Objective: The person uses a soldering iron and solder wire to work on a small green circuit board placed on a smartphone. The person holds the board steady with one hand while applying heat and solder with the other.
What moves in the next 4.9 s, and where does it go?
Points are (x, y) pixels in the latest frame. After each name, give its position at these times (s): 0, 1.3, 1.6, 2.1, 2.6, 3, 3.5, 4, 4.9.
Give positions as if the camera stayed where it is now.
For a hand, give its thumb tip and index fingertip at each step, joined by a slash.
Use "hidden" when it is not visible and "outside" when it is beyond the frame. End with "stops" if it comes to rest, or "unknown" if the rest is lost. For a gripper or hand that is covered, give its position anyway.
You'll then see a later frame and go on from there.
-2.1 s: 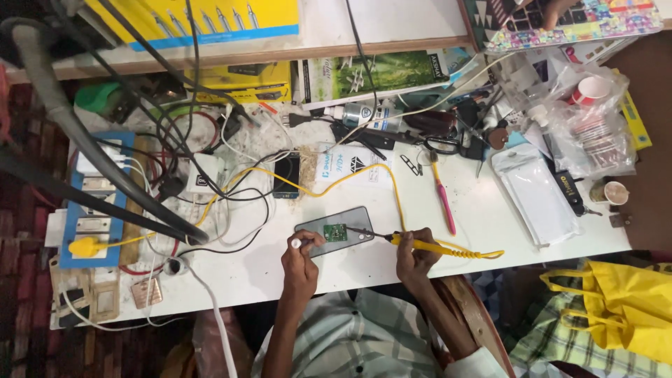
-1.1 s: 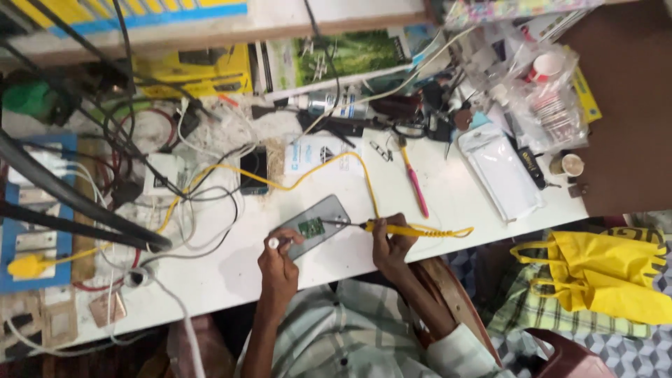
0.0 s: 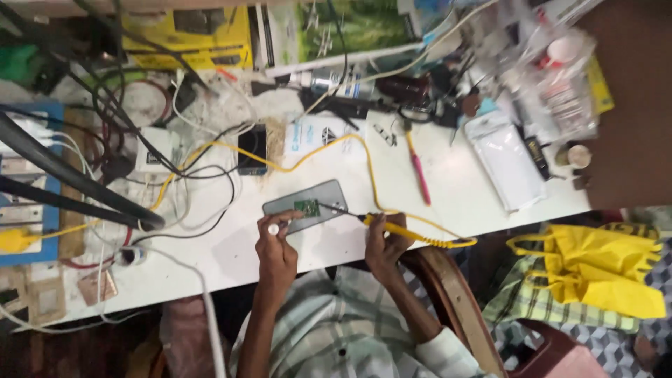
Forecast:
yellow soldering iron: (392, 228) (374, 240) (382, 233) (384, 223) (384, 220) (383, 217) (387, 221) stops
small white-capped screwdriver: (278, 228) hidden (290, 239) (285, 238) (269, 238) (272, 236) (266, 242) (268, 235) (282, 240)
left hand: (280, 230)/(283, 209) (297, 246)/(313, 226) (289, 246)/(301, 225) (283, 238)/(293, 227) (275, 232)/(281, 224) (275, 232)/(285, 225) (269, 236)/(277, 227) (272, 235)/(280, 229) (282, 235)/(293, 226)
right hand: (377, 216)/(379, 220) (357, 233)/(354, 225) (365, 230)/(360, 222) (370, 213)/(374, 219) (370, 208)/(371, 214) (370, 206)/(372, 214) (375, 210)/(374, 217) stops

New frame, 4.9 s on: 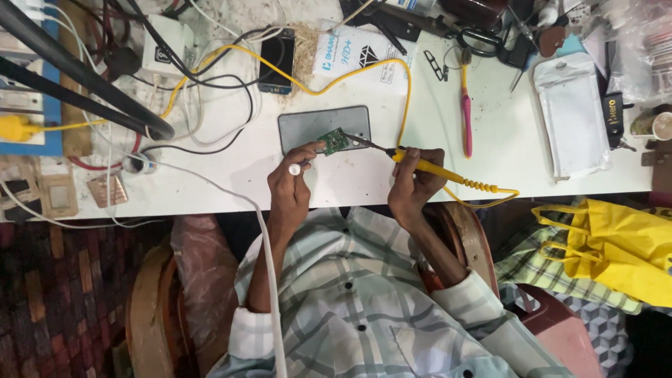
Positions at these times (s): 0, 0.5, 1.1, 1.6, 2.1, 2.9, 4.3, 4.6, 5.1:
yellow soldering iron: (422, 165) (432, 163) (446, 165) (440, 163) (435, 160) (430, 160) (427, 157) (446, 156) (440, 156)
small white-capped screwdriver: (297, 168) (287, 154) (317, 147) (282, 130) (293, 137) (297, 140) stops
left hand: (297, 163)/(310, 154) (292, 163)/(295, 145) (334, 157)/(321, 115) (293, 130)/(296, 123) (298, 138)/(308, 136) (300, 140)/(309, 138) stops
right hand: (413, 148)/(410, 156) (429, 152)/(423, 155) (437, 153)/(431, 153) (438, 151)/(427, 151) (432, 146)/(424, 150) (427, 147)/(421, 152) (421, 142)/(417, 148) (447, 140)/(436, 147) (441, 143)/(430, 149)

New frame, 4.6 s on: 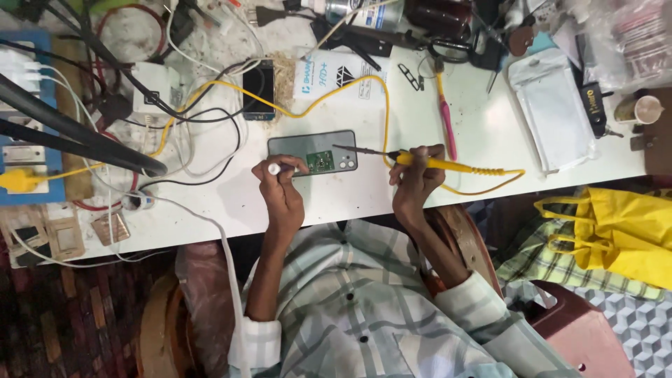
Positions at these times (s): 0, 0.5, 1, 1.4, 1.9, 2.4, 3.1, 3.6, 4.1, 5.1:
yellow soldering iron: (425, 163) (420, 163) (422, 165) (419, 167) (423, 166) (420, 167) (422, 168) (419, 168) (405, 183) (405, 181)
right hand: (423, 148)/(415, 156) (418, 151)/(410, 158) (416, 156)/(408, 162) (417, 155)/(406, 160) (420, 155)/(409, 160) (417, 155)/(407, 160) (421, 154)/(410, 158) (414, 154)/(406, 164) (392, 165)/(393, 172) (394, 164)/(403, 167)

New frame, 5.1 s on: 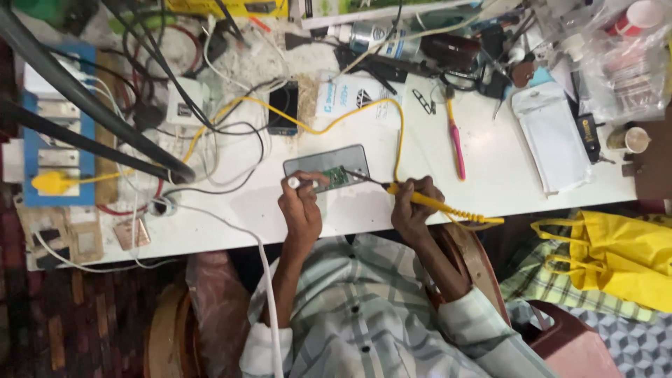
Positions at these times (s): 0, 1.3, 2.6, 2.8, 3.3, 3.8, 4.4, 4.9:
yellow soldering iron: (418, 198) (412, 210) (419, 203) (415, 200) (434, 193) (445, 194) (449, 192) (453, 191)
small white-capped screwdriver: (299, 183) (296, 180) (301, 187) (301, 188) (284, 195) (293, 191) hidden hidden
left hand: (302, 182)/(306, 175) (298, 182)/(305, 175) (305, 189)/(309, 183) (305, 193)/(312, 181) (290, 191)/(295, 188) (300, 191)/(305, 180) (294, 205)/(305, 181) (334, 195)/(317, 154)
right hand: (408, 182)/(416, 185) (399, 195)/(401, 197) (410, 189)/(402, 196) (410, 187)/(402, 196) (443, 180)/(425, 184) (446, 178)/(431, 180) stops

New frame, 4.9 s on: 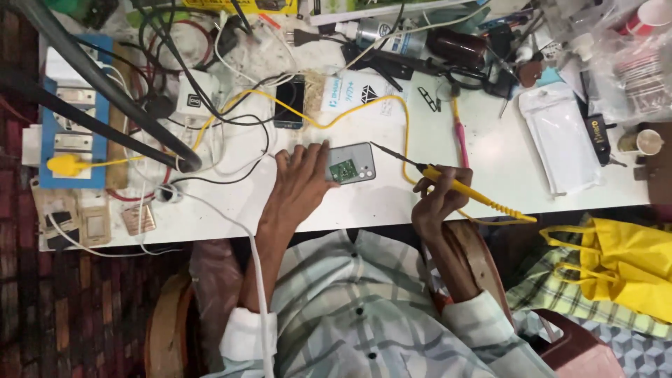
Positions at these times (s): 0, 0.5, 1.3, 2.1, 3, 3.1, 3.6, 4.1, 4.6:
yellow soldering iron: (456, 186) (445, 187) (439, 187) (445, 185) (442, 179) (442, 180) (441, 180) (440, 182) (446, 184)
small white-capped screwdriver: hidden (277, 162) (286, 166) (308, 179) stops
left hand: (338, 186)/(323, 144) (337, 180)/(334, 158) (303, 195)/(313, 183) (311, 177)/(307, 168) (318, 176)/(309, 150) (313, 176)/(302, 148) (317, 173)/(286, 144) (311, 171)/(285, 143) (312, 182)/(286, 151)
right hand: (446, 172)/(439, 173) (439, 173)/(429, 176) (438, 179)/(422, 177) (451, 174)/(436, 179) (440, 167)/(431, 176) (440, 167)/(431, 176) (442, 168)/(431, 174) (440, 169)/(431, 178) (442, 172)/(431, 180)

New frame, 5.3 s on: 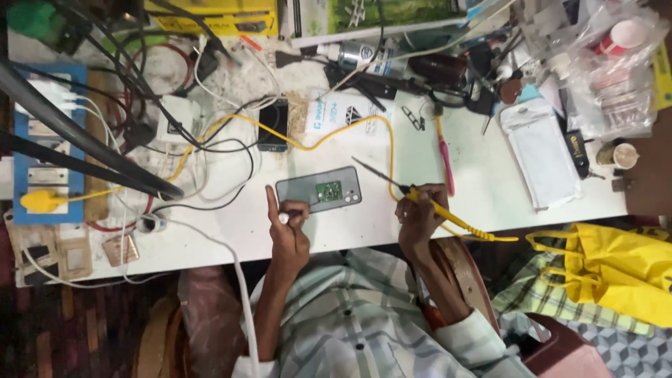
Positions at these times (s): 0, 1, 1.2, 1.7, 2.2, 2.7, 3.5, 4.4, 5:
yellow soldering iron: (436, 209) (425, 221) (424, 223) (427, 225) (422, 224) (412, 223) (398, 188) (425, 213) (420, 219)
right hand: (425, 195)/(418, 194) (420, 207)/(410, 212) (420, 208)/(412, 214) (419, 209)/(411, 218) (418, 209)/(409, 215) (401, 202)/(402, 215) (380, 175)/(382, 187) (421, 198)/(414, 205) (411, 203)/(407, 213)

